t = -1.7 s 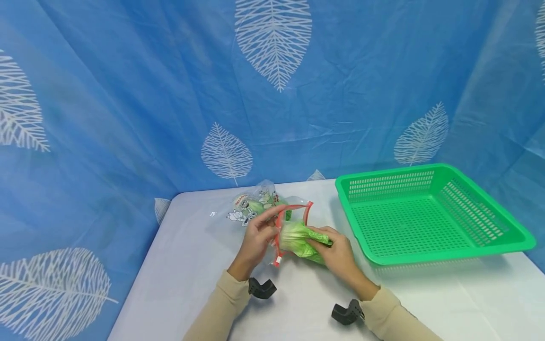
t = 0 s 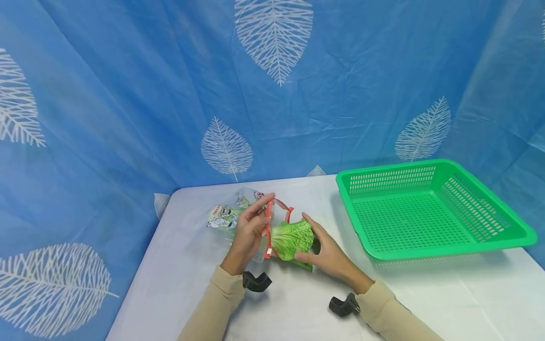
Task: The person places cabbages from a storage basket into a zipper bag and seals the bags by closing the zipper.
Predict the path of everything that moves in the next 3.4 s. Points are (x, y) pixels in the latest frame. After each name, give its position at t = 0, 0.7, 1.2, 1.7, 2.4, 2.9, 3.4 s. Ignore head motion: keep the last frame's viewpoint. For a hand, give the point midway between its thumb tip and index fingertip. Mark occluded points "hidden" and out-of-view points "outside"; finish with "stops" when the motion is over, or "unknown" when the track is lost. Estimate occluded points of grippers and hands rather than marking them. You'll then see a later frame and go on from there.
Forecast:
clear printed zipper bag with red seal: (238, 222) (239, 221) (245, 220) (272, 195) (270, 216) (254, 203) (279, 191)
green napa cabbage: (288, 242) (284, 251) (293, 243) (299, 218) (296, 219) (276, 207) (299, 187)
green napa cabbage: (229, 218) (232, 216) (235, 218) (269, 186) hidden hidden (286, 216)
left hand: (273, 207) (276, 208) (278, 205) (275, 196) (277, 185) (245, 170) (255, 152)
right hand: (300, 235) (290, 252) (297, 239) (312, 217) (303, 214) (306, 199) (325, 188)

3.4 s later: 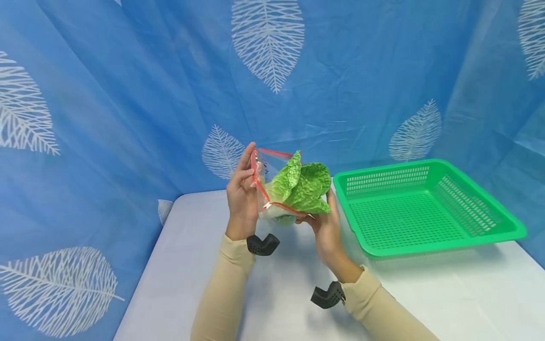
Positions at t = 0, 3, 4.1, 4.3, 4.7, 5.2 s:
clear printed zipper bag with red seal: (277, 192) (266, 157) (223, 223) (225, 226) (225, 230) (225, 231)
green napa cabbage: (295, 189) (267, 169) (219, 237) (209, 245) (213, 247) (217, 251)
green napa cabbage: (284, 216) hidden hidden (219, 215) (217, 217) (223, 217)
left hand: (253, 156) (231, 115) (239, 195) (268, 212) (273, 219) (264, 260)
right hand: (321, 188) (289, 102) (256, 200) (275, 218) (294, 245) (274, 253)

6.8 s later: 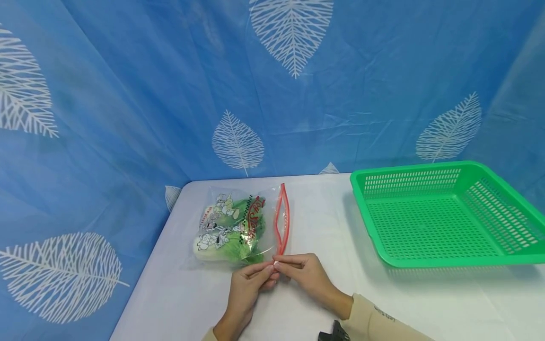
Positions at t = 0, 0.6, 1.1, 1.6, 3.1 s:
right hand: (276, 264) (278, 261) (279, 249) (279, 248) unknown

